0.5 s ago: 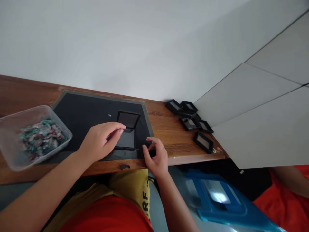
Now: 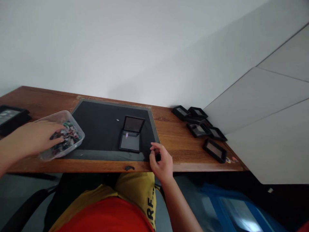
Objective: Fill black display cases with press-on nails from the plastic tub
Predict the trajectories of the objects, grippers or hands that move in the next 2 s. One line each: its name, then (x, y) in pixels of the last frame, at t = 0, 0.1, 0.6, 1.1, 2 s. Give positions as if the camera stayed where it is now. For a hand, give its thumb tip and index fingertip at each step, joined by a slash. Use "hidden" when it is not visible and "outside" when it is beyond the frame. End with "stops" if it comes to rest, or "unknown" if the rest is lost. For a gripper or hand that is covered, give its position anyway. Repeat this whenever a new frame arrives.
left hand: (61, 132)/(63, 128) (62, 130)/(64, 129) (63, 121)/(63, 121) (65, 117)/(64, 121) (137, 136)/(139, 137)

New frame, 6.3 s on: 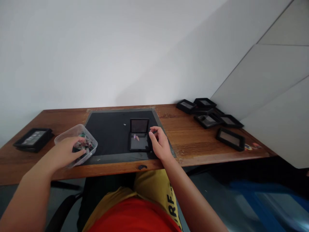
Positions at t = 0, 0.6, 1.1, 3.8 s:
white and pink press-on nail: hidden hidden (144, 133) (142, 139)
left hand: (85, 148)/(86, 142) (84, 132)/(84, 128) (143, 134)/(148, 124) unknown
right hand: (150, 132)/(150, 130) (150, 133)/(149, 130) (144, 141)/(142, 134) (146, 139)/(146, 134)

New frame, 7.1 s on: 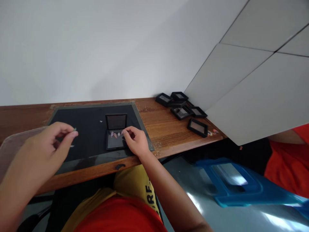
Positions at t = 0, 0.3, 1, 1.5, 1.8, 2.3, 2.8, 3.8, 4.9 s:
dark green press-on nail: hidden (106, 131) (115, 136) (123, 131) hidden hidden hidden hidden hidden
gray-lilac press-on nail: (72, 146) (72, 146) (72, 146) (72, 146) (72, 146) (72, 146) (75, 148) (81, 150) (80, 153)
right hand: (124, 131)/(122, 134) (120, 136)/(118, 130) (115, 142)/(113, 136) (122, 133)/(124, 130) (125, 134)/(126, 132) (124, 136)/(125, 133) (127, 136)/(124, 134) (130, 138)/(128, 138) (131, 144)/(128, 144)

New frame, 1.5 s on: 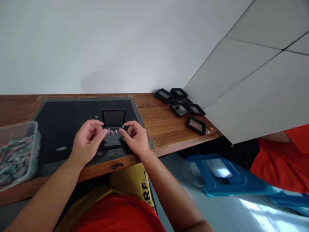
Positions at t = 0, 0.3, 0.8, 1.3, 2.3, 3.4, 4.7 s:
gray-lilac press-on nail: (61, 149) (61, 149) (61, 149) (66, 150) (74, 151) (73, 155) (69, 152)
left hand: (107, 130)/(104, 126) (78, 143)/(68, 132) (78, 153)/(69, 139) (75, 152)/(74, 142) (73, 155)/(76, 148) (76, 155)/(74, 151) (75, 157)/(74, 147)
right hand: (120, 131)/(122, 127) (124, 131)/(125, 129) (123, 133)/(123, 130) (126, 133)/(123, 131) (129, 135)/(127, 136) (129, 142)/(126, 141) (121, 131)/(119, 129)

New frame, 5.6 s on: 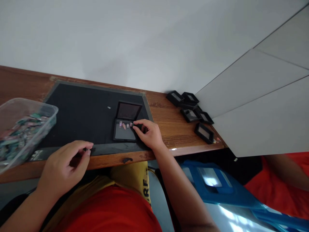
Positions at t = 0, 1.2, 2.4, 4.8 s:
gray-lilac press-on nail: (90, 150) (90, 146) (103, 142) (119, 132)
left hand: (87, 150)/(92, 146) (91, 151)/(89, 135) (108, 145)/(104, 137) (107, 131)/(103, 128)
right hand: (134, 127)/(132, 124) (134, 126)/(133, 124) (139, 125)/(135, 123) (140, 125)/(136, 123)

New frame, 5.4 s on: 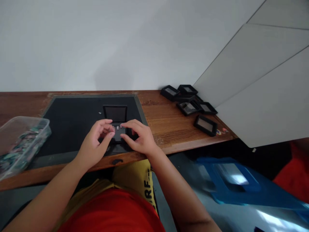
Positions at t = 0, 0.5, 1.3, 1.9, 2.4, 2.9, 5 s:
small pink press-on nail: (113, 131) (117, 134) (117, 135) (121, 132) (122, 138) (121, 136) (111, 132)
left hand: (112, 132)/(111, 123) (118, 136)/(118, 128) (118, 137)/(117, 138) (112, 140)/(111, 139) unknown
right hand: (121, 135)/(120, 127) (119, 139)/(114, 134) (123, 135)/(115, 137) (124, 134)/(119, 134) (126, 141)/(122, 139) (126, 136)/(122, 138) (137, 127)/(137, 135)

